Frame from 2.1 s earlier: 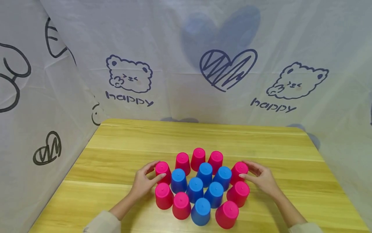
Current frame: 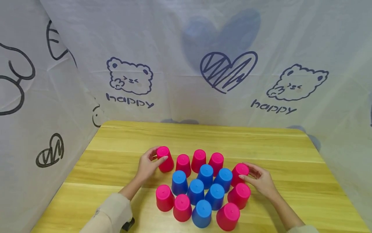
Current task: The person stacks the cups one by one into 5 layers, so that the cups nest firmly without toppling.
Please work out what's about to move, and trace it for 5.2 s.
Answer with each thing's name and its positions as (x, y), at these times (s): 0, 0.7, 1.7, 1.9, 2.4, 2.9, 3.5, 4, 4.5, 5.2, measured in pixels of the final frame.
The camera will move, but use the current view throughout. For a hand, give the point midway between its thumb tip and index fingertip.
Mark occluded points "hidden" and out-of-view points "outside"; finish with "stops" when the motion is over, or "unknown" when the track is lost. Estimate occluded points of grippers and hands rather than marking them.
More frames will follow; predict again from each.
pink plastic cup: (165, 159) (169, 151) (175, 145) (177, 146) (182, 145) (184, 146) stops
pink plastic cup: (240, 173) (240, 173) (240, 174) (240, 174) (240, 175) (240, 174) (240, 174) (241, 174) (244, 171) (246, 157)
left hand: (164, 150) (168, 142) (174, 137) (176, 137) (181, 137) (184, 139) (185, 139) (179, 139) (177, 146) (180, 154)
right hand: (238, 167) (238, 167) (238, 167) (238, 167) (238, 167) (238, 167) (238, 168) (239, 167) (244, 163) (244, 149)

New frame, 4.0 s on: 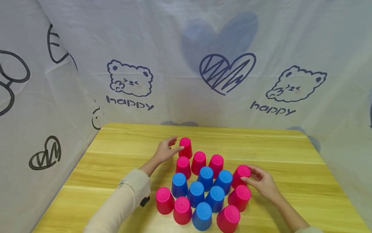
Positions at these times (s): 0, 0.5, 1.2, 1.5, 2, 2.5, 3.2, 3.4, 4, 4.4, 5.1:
pink plastic cup: (241, 175) (245, 173) (246, 159) (239, 154) (230, 144) (214, 140) (200, 144) (200, 144) (200, 146) stops
left hand: (179, 141) (177, 147) (180, 156) (181, 158) stops
right hand: (239, 169) (244, 164) (244, 150) (239, 145) (230, 136) (214, 132) (199, 138) (198, 138) (199, 140) (199, 141) (206, 140)

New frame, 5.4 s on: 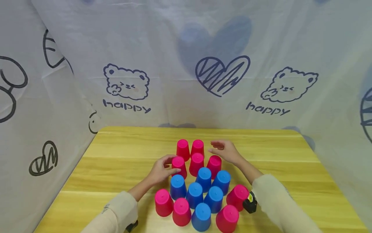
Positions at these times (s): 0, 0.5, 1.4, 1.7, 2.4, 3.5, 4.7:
pink plastic cup: (179, 167) (177, 165) (179, 158) (182, 153) (192, 144) (208, 139) (217, 149)
pink plastic cup: (214, 165) (214, 165) (214, 165) (215, 165) (218, 165) (224, 163) (232, 163)
left hand: (178, 160) (176, 157) (178, 149) (181, 145) (189, 137) (205, 131) (215, 141)
right hand: (208, 144) (211, 153) (211, 158) (212, 158) (216, 157) (222, 156) (231, 154)

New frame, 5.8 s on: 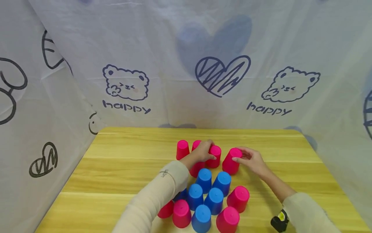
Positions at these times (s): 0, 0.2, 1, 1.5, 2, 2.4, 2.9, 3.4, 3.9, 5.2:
pink plastic cup: (232, 161) (232, 161) (228, 159) (227, 158) (229, 157) (228, 156) stops
left hand: (213, 150) (212, 149) (211, 148) (210, 144) (203, 149) (196, 146) (184, 148) (175, 158) (165, 169) (163, 188)
right hand: (231, 151) (230, 152) (227, 150) (226, 149) (227, 147) (227, 145) (225, 145) (225, 146) (231, 142) (201, 149)

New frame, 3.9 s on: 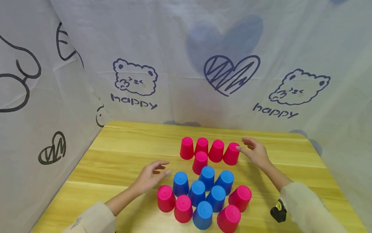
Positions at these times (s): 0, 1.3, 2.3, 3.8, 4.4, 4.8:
pink plastic cup: (200, 162) (200, 162) (200, 163) (217, 150) (232, 153) (240, 157)
pink plastic cup: (166, 199) (166, 199) (166, 199) (168, 198) (166, 193) (164, 190)
left hand: (170, 165) (167, 183) (169, 188) (169, 187) (167, 183) (165, 180)
right hand: (236, 142) (206, 147) (199, 155) (215, 143) (229, 145) (237, 148)

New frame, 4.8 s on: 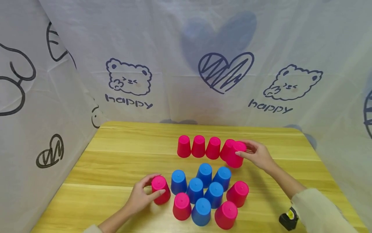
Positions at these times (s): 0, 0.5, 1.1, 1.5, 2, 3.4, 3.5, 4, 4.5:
pink plastic cup: (236, 155) (243, 157) (244, 157) (245, 156) (244, 154) stops
pink plastic cup: (160, 190) (160, 185) (161, 175) (162, 174) (163, 170) (174, 154) (174, 152) (177, 146) (181, 139)
left hand: (163, 179) (162, 174) (162, 165) (163, 164) (166, 161) (176, 145) (176, 144) (180, 138) (183, 130)
right hand: (233, 145) (241, 148) (241, 147) (243, 146) (242, 145) (249, 144) (248, 146) (243, 157) (235, 170)

